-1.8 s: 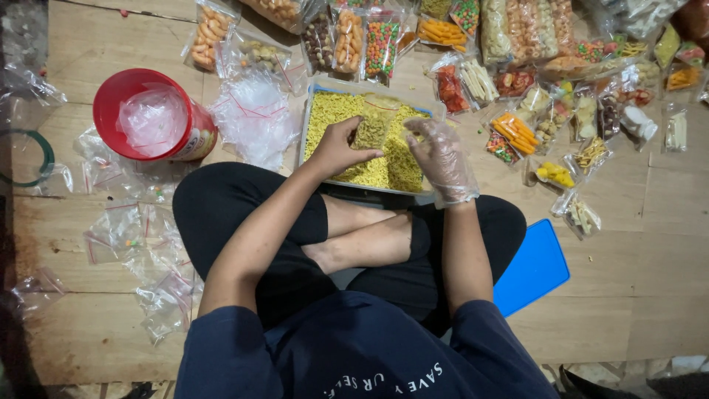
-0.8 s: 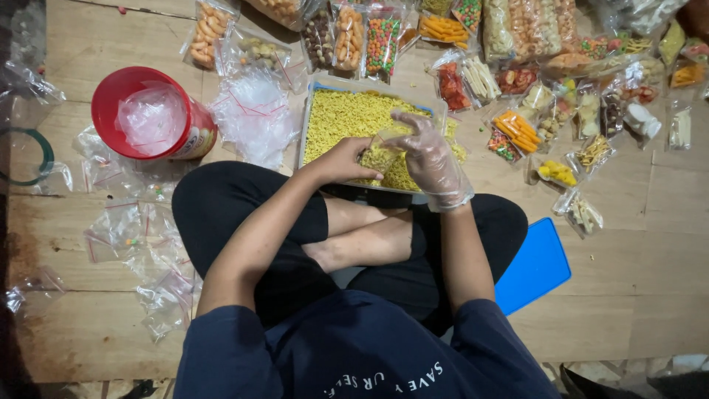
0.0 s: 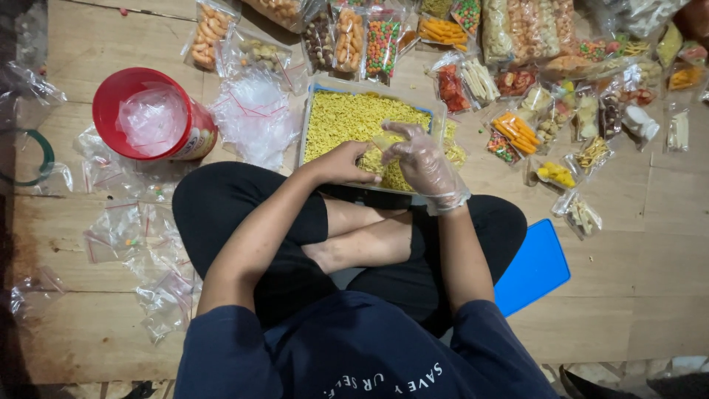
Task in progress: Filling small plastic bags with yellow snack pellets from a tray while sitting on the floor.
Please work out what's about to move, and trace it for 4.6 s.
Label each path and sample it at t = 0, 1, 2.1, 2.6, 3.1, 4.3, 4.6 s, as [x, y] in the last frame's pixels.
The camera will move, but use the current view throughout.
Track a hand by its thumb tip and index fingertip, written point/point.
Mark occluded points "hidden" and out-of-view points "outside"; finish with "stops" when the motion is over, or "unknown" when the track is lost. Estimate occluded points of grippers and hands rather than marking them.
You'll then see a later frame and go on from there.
small clear zip bag of yellow pellets: [377, 156] [375, 154] [370, 146] [363, 136] [364, 146] [372, 148] [372, 149]
left hand: [375, 181]/[378, 162] [373, 181]/[380, 158] [371, 169]/[370, 145] [373, 158]/[360, 129] [377, 163]/[364, 138] [379, 165]/[369, 141] [380, 166]/[372, 139]
right hand: [408, 151]/[387, 164] [401, 158]/[392, 165] [418, 138]/[410, 127] [421, 152]/[427, 151] [404, 155]/[410, 151] [385, 149]/[389, 142] [381, 147]/[388, 147]

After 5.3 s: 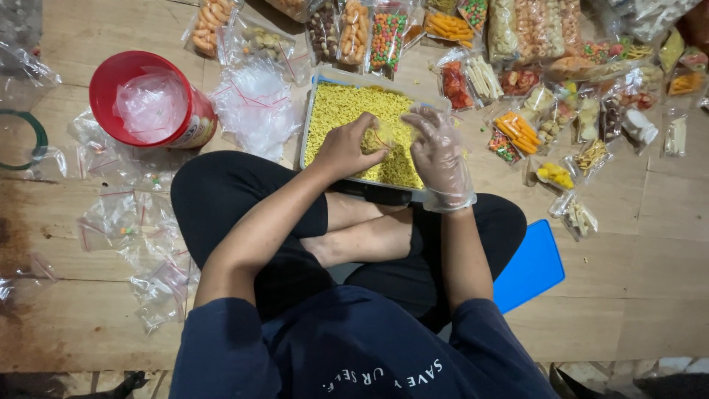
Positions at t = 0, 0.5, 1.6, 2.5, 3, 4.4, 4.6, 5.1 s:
small clear zip bag of yellow pellets: [374, 140] [381, 146] [383, 148] [383, 151] [372, 136] [383, 154] stops
left hand: [384, 154]/[374, 128] [384, 167]/[380, 137] [386, 164]/[391, 148] [388, 171]/[389, 146] [383, 157]/[377, 129] [383, 173]/[389, 148] [383, 173]/[389, 148] [384, 168]/[388, 142]
right hand: [420, 138]/[398, 121] [405, 146]/[378, 141] [411, 149]/[395, 150] [408, 155]/[404, 164] [425, 155]/[419, 142] [402, 150]/[401, 144] [403, 151]/[400, 138] [406, 146]/[397, 129]

